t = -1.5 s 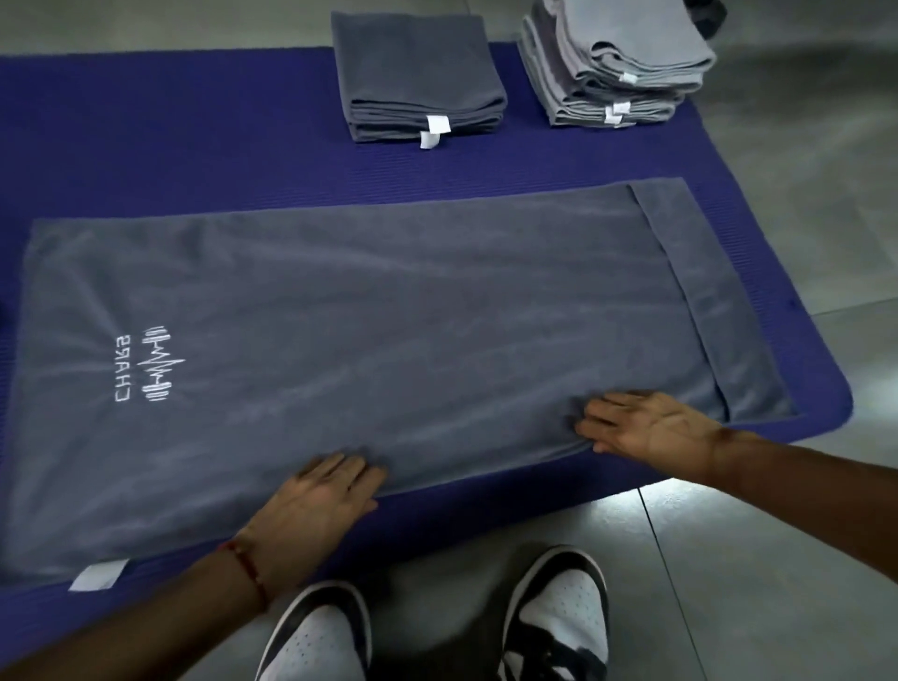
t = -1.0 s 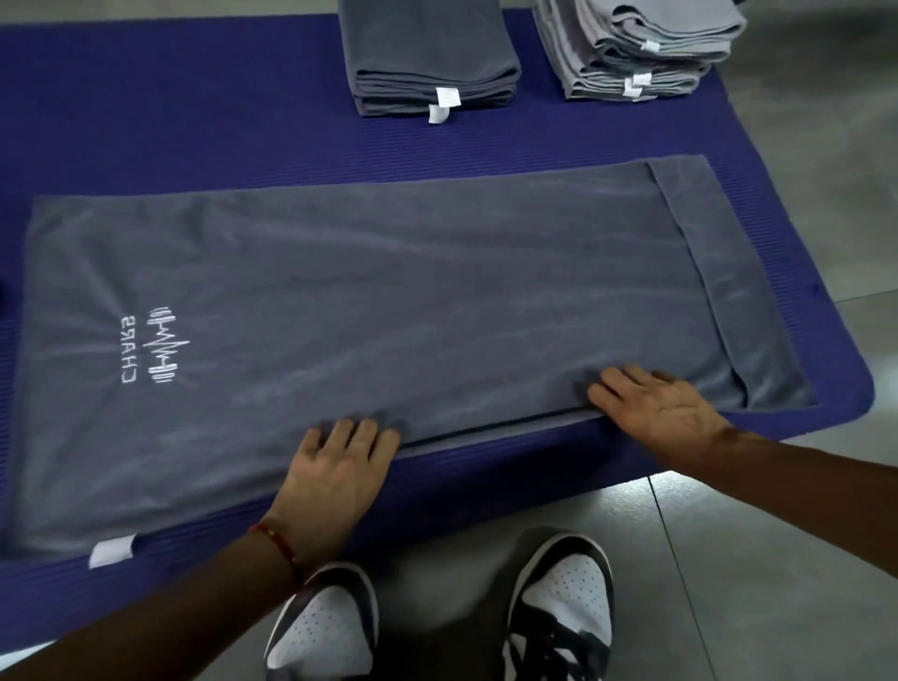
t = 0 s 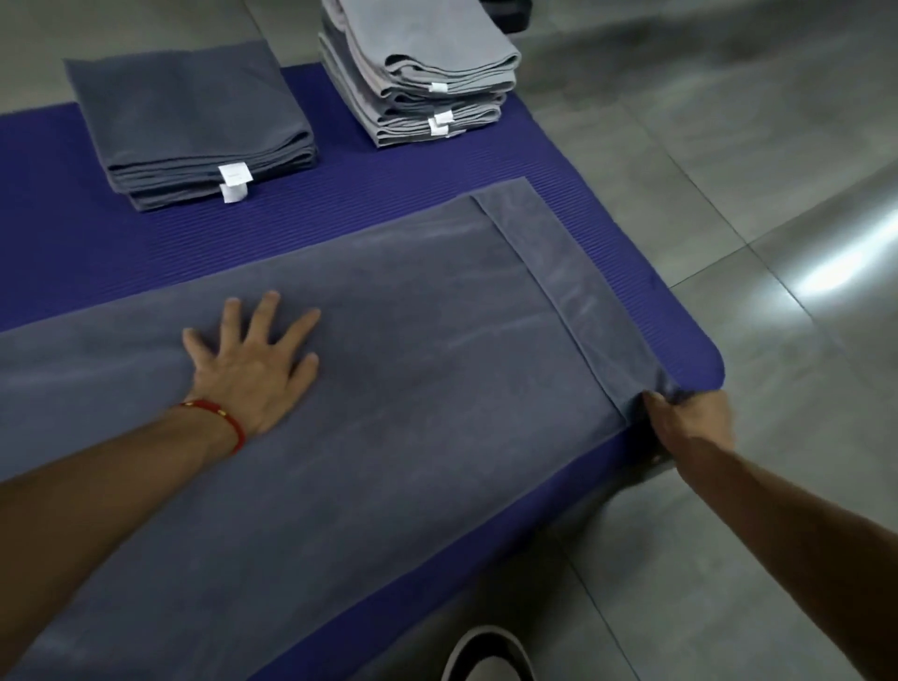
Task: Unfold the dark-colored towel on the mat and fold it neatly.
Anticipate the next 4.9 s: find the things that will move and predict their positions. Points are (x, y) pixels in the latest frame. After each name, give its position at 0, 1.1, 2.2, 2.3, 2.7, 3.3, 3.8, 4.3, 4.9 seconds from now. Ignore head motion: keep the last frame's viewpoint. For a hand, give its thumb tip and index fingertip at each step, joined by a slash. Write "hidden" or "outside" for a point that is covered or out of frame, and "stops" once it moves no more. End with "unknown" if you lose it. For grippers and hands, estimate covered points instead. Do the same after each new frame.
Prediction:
dark gray towel with white logo: (267, 435) (303, 427) (215, 476) (206, 478) (180, 499) (319, 419) (423, 373) (461, 339) (464, 344)
left hand: (314, 355)/(314, 313) (285, 337)/(272, 288) outside outside outside outside (375, 163)/(384, 162) (524, 144)/(525, 147) (521, 182)/(528, 182)
right hand: (652, 396)/(683, 414) (408, 259)/(433, 231) outside outside outside (364, 390)/(345, 353) (640, 389)/(628, 374) (674, 380)/(675, 378) (657, 393)/(667, 396)

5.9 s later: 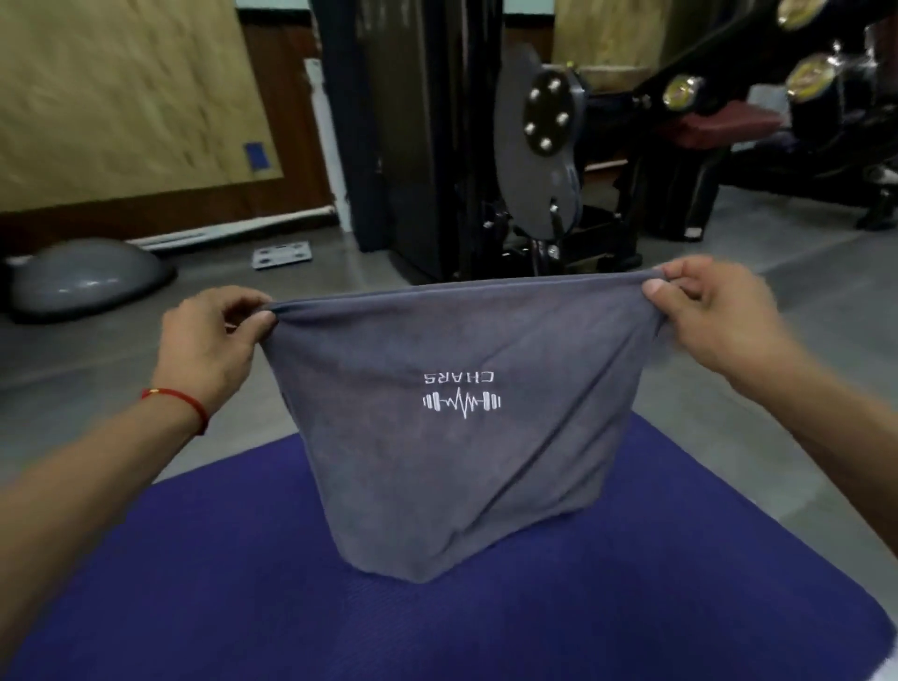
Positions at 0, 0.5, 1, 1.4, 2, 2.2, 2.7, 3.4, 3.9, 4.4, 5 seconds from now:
dark gray towel with white logo: (463, 414) (314, 420) (342, 530) (384, 663) outside outside outside outside (396, 676) (400, 680) (374, 627)
left hand: (268, 315)/(272, 302) (17, 350)/(10, 355) (100, 663)/(94, 668) outside outside (241, 596)/(244, 612) (237, 583)/(231, 590) (297, 607)/(286, 591) outside outside outside
right hand: (649, 280)/(644, 286) (455, 254)/(458, 262) (486, 441)/(489, 452) outside (501, 574)/(505, 581) (457, 479)/(481, 485) (460, 484)/(466, 477) (428, 556)/(423, 526) outside/(511, 676) outside (521, 574)/(526, 585)

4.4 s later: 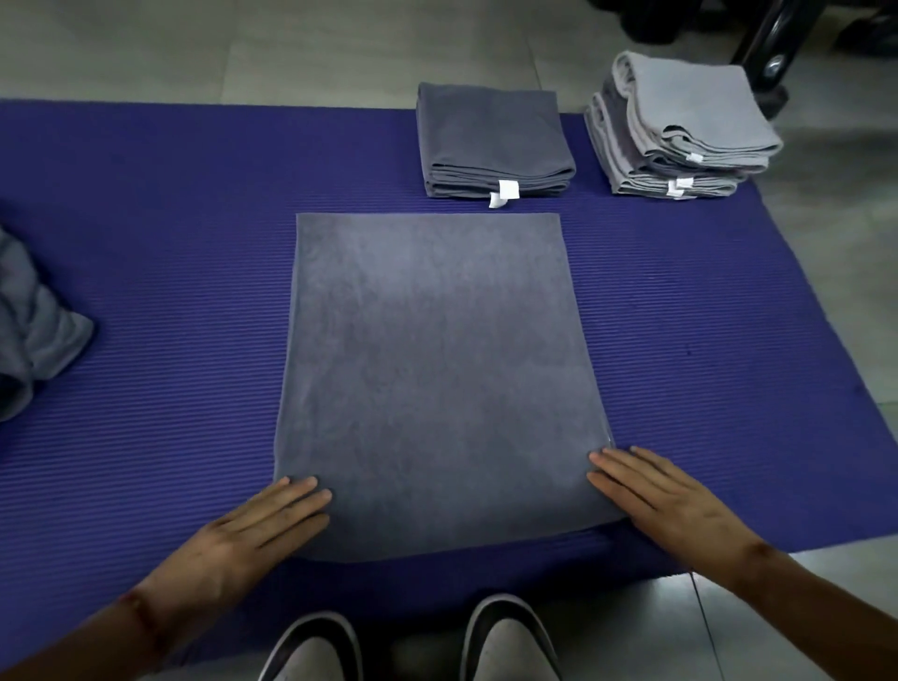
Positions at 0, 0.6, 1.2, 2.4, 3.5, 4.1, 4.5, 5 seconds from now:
dark gray towel with white logo: (439, 379) (437, 326) (451, 427) (450, 387) (449, 383) (373, 377) (363, 386) (365, 384)
left hand: (283, 534)/(325, 506) (268, 363)/(280, 366) (268, 462)/(297, 441) (307, 409)/(289, 376) (448, 439)/(477, 389) (317, 323)/(322, 325) (298, 354)/(287, 354) (313, 321)/(332, 268)
right hand: (640, 500)/(594, 464) (614, 340)/(603, 353) (641, 441)/(629, 444) (590, 406)/(611, 400) (587, 355)/(579, 367) (401, 382)/(391, 367) (410, 409)/(399, 367) (414, 407)/(457, 364)

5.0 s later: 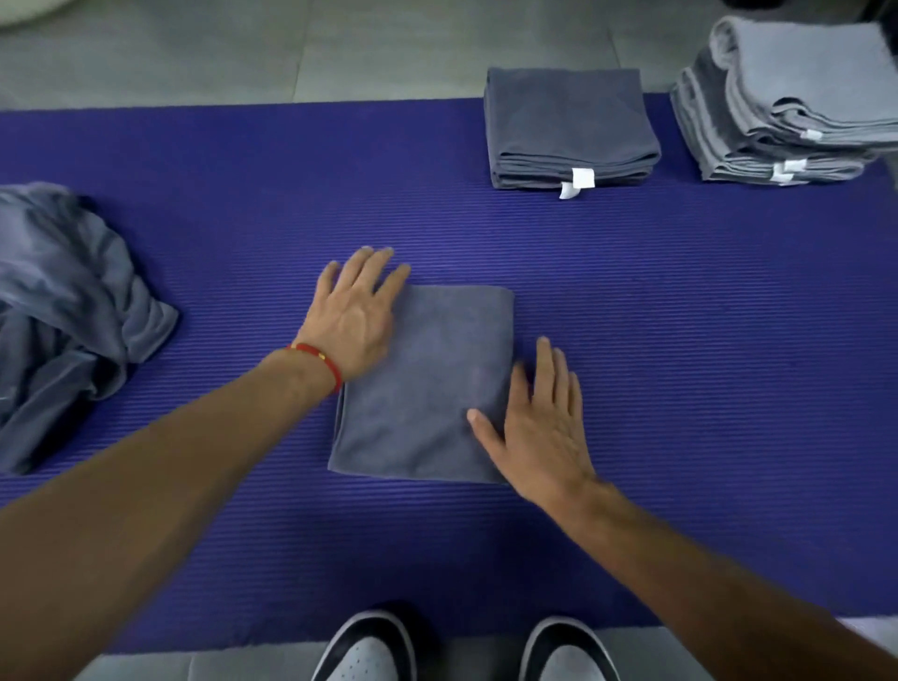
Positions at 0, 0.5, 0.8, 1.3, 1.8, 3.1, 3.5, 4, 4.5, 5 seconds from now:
dark gray towel with white logo: (425, 382) (426, 376) (507, 318) (511, 333) (605, 65) (574, 101) stops
dark gray towel with white logo: (70, 281) (70, 281) (70, 281) (70, 281) hidden outside outside (179, 296) (373, 352) (420, 370)
left hand: (376, 316)/(395, 261) (391, 322)/(395, 309) (430, 343)/(433, 333) (434, 323)/(437, 330) (525, 51)/(528, 45) (116, 296)/(96, 297) (116, 288)/(119, 273) (241, 348)/(257, 319) (319, 326)/(331, 327) (287, 404)/(291, 348)
right hand: (475, 408)/(521, 365) (491, 428)/(510, 415) (593, 264)/(602, 289) (596, 333)/(583, 341) (721, 43)/(707, 50) (356, 369)/(323, 343) (381, 350)/(354, 332) (368, 308)/(350, 308) (498, 359)/(474, 290) (502, 302)/(500, 267)

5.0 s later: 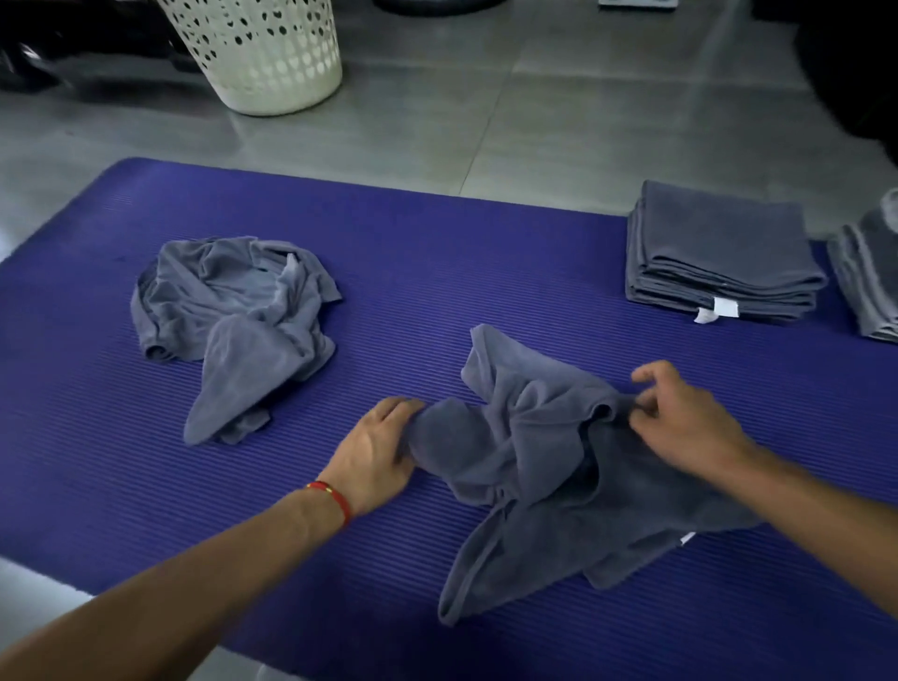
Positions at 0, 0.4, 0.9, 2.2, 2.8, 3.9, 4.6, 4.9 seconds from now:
dark gray towel with white logo: (568, 470) (587, 473) (597, 447) outside outside (806, 540) (699, 522) (555, 555)
left hand: (408, 455)/(420, 404) (421, 445)/(451, 390) (386, 379)/(397, 357) outside (596, 602)/(656, 566) (590, 570)/(549, 551) (417, 533)/(424, 529) (314, 554)/(327, 548)
right hand: (628, 415)/(630, 379) (541, 453)/(531, 398) (693, 317)/(675, 313) outside outside (655, 468)/(638, 427) (597, 385)/(588, 362) (483, 326)/(478, 311)

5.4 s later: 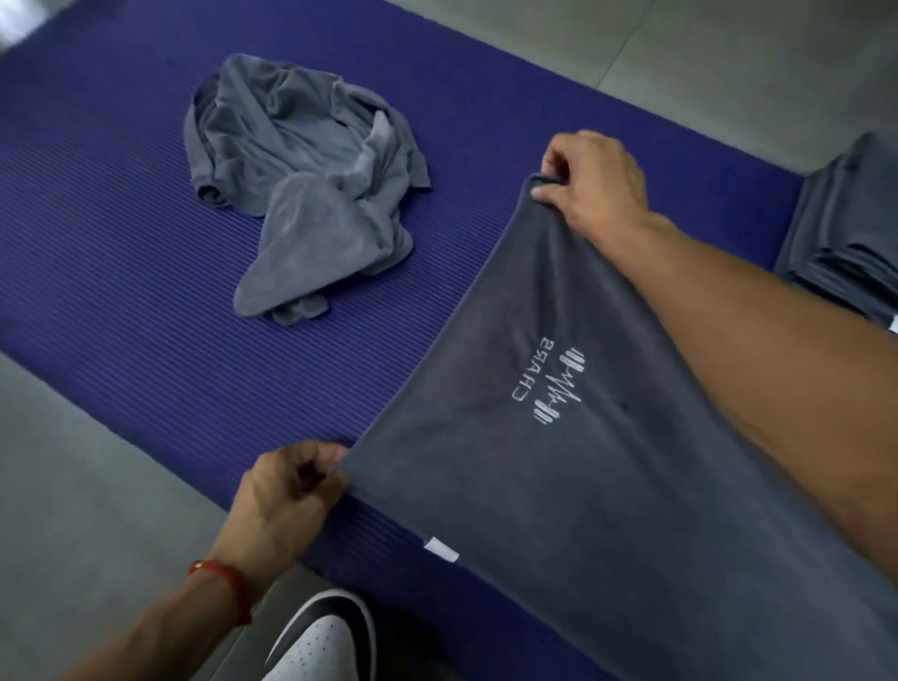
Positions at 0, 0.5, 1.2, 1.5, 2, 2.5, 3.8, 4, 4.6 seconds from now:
dark gray towel with white logo: (645, 506) (619, 489) (669, 524) (665, 506) (700, 511) (741, 562) (737, 545) (692, 508) (616, 479)
left hand: (339, 476)/(356, 466) (283, 429)/(279, 404) (589, 678)/(593, 668) (569, 666)/(590, 679) (706, 651)/(711, 604) (814, 500)/(840, 460) (734, 427)/(768, 398) (587, 311)/(619, 286) (461, 200)/(480, 206)
right hand: (534, 189)/(550, 175) (497, 293)/(494, 248) outside outside outside outside (640, 534)/(686, 503) (526, 483)/(565, 439) (283, 497)/(289, 443)

